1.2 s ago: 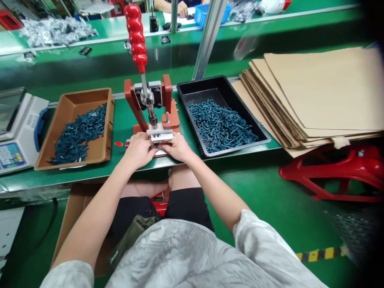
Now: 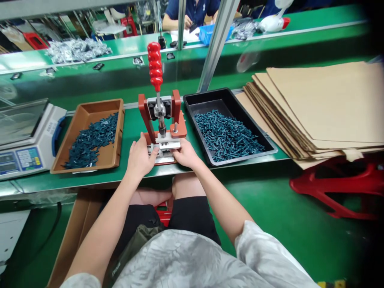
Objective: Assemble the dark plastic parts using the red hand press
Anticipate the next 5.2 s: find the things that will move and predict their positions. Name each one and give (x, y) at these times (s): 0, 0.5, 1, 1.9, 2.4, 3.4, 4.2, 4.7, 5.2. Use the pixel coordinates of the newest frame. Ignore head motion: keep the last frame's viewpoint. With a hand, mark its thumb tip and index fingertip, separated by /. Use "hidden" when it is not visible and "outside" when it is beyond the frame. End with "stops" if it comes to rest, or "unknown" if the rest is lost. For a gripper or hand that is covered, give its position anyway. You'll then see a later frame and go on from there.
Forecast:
red ribbed press lever: (155, 66) (155, 66) (166, 131) (153, 73) stops
flat dark plastic part: hidden hidden hidden hidden hidden hidden (114, 144) (97, 144) hidden
dark plastic pin: hidden hidden hidden hidden hidden hidden (218, 139) (204, 145) (178, 151)
left hand: (159, 147)/(146, 132) (151, 103)/(135, 75) (169, 137)/(170, 117) (132, 143)/(139, 141) (128, 147)/(135, 145) (103, 210)/(107, 205) (115, 148)/(117, 149) (105, 143)/(104, 132) (156, 150)/(159, 149)
right hand: (171, 148)/(167, 145) (169, 149)/(165, 145) (171, 149)/(166, 147) (170, 150)/(165, 143) (167, 149)/(163, 144) (192, 165)/(187, 161) (216, 137)/(214, 138) (204, 147)/(201, 144) (179, 151)/(179, 150)

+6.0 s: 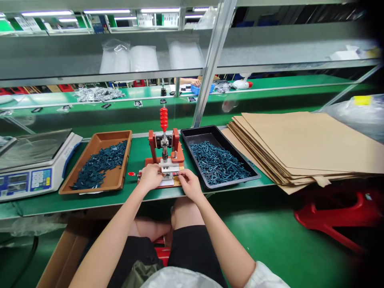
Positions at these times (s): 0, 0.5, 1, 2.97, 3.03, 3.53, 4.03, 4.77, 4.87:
red ribbed press lever: (164, 119) (164, 119) (164, 119) hidden (176, 143) hidden hidden (164, 120) (164, 120)
small red-tipped toggle clamp handle: (131, 174) (131, 174) hidden hidden hidden hidden hidden (145, 175) (137, 170)
left hand: (163, 173)/(165, 171) (163, 181)/(164, 176) (152, 176)/(151, 168) (183, 150)/(180, 139) (183, 147)/(181, 140) (183, 152)/(178, 144) (179, 143)/(180, 135) (145, 170)/(147, 167) (137, 167)/(146, 165)
right hand: (180, 175)/(177, 175) (170, 174)/(166, 170) (170, 174)/(165, 172) unknown

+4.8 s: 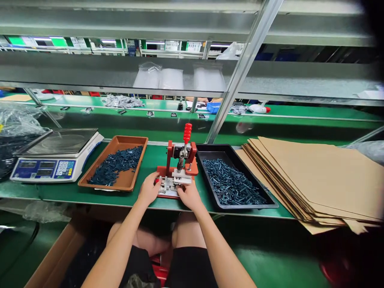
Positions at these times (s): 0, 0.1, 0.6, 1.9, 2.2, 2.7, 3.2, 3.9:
small red-tipped toggle clamp handle: (157, 181) (150, 175) (146, 178) stops
dark plastic pin: hidden hidden hidden (227, 179) (216, 187) (190, 188) (187, 186) hidden
left hand: (157, 176)/(159, 173) (150, 172)/(157, 172) (152, 227)/(157, 224) (118, 169)/(114, 169) (114, 164)/(116, 162) (172, 182)/(173, 183) (175, 183)/(174, 181) (175, 189)/(174, 185)
right hand: (178, 186)/(175, 177) (177, 185)/(173, 177) (158, 227)/(150, 226) (227, 182)/(225, 180) (217, 187)/(215, 186) (192, 190)/(190, 187) (189, 186)/(187, 187) (181, 184)/(177, 179)

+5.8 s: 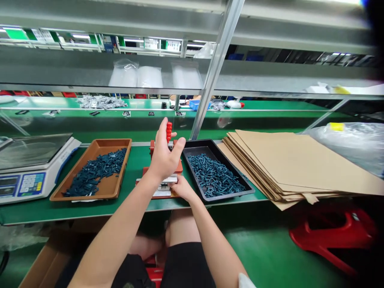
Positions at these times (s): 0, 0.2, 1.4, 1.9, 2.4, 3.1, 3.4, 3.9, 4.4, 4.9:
red ribbed press lever: (169, 131) (173, 165) (167, 133) stops
flat dark plastic part: hidden hidden hidden hidden hidden (111, 175) (111, 176) (125, 176) hidden hidden
dark plastic pin: hidden hidden hidden hidden hidden hidden (209, 179) (180, 194) (176, 184) hidden
left hand: (180, 140)/(171, 122) (179, 166)/(179, 158) (142, 208)/(130, 196) (155, 228)/(159, 223) (82, 258)/(87, 255) (112, 175)/(111, 173) (110, 174)/(108, 178) (126, 177)/(127, 171) (161, 183)/(162, 183) (163, 188)/(163, 184)
right hand: (168, 184)/(165, 180) (169, 183)/(165, 179) (169, 183)/(163, 180) (173, 194)/(171, 195) (200, 194)/(197, 190) (204, 182)/(204, 181) (209, 176)/(210, 180) (183, 193)/(185, 193) (178, 186)/(177, 186) (172, 184)/(170, 183)

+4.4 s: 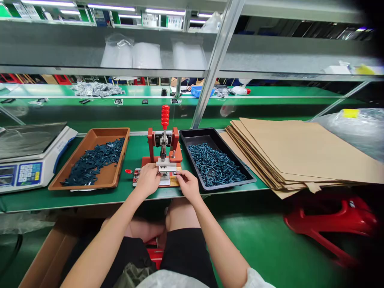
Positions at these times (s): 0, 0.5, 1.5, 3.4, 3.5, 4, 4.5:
red ribbed press lever: (165, 117) (165, 117) (165, 117) (170, 138) (163, 113) (164, 118) (164, 118)
small red-tipped toggle clamp handle: (128, 171) (128, 171) hidden hidden hidden (142, 173) (128, 172)
left hand: (160, 172)/(161, 173) (162, 178)/(162, 174) (144, 161)/(143, 151) (171, 135)/(175, 126) (167, 116)/(172, 111) (147, 172)/(146, 166) (136, 192)/(131, 184)
right hand: (177, 176)/(176, 175) (172, 173)/(169, 172) (168, 173)/(163, 169) unknown

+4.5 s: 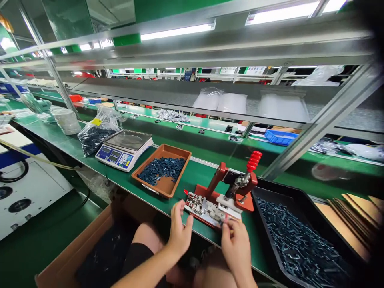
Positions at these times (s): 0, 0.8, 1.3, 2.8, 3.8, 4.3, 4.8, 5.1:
flat dark plastic part: hidden hidden (159, 178) (213, 204) hidden hidden hidden hidden
dark plastic pin: hidden hidden (286, 237) (245, 228) (234, 219) hidden hidden hidden
left hand: (190, 213)/(185, 202) (155, 185)/(154, 182) (160, 179)/(160, 179) (214, 205)/(215, 207) (214, 215)/(216, 211) stops
right hand: (220, 223)/(217, 221) (274, 238)/(271, 233) (288, 238)/(283, 238) (246, 231)/(243, 230) (235, 219)/(232, 218) (222, 213)/(219, 208) stops

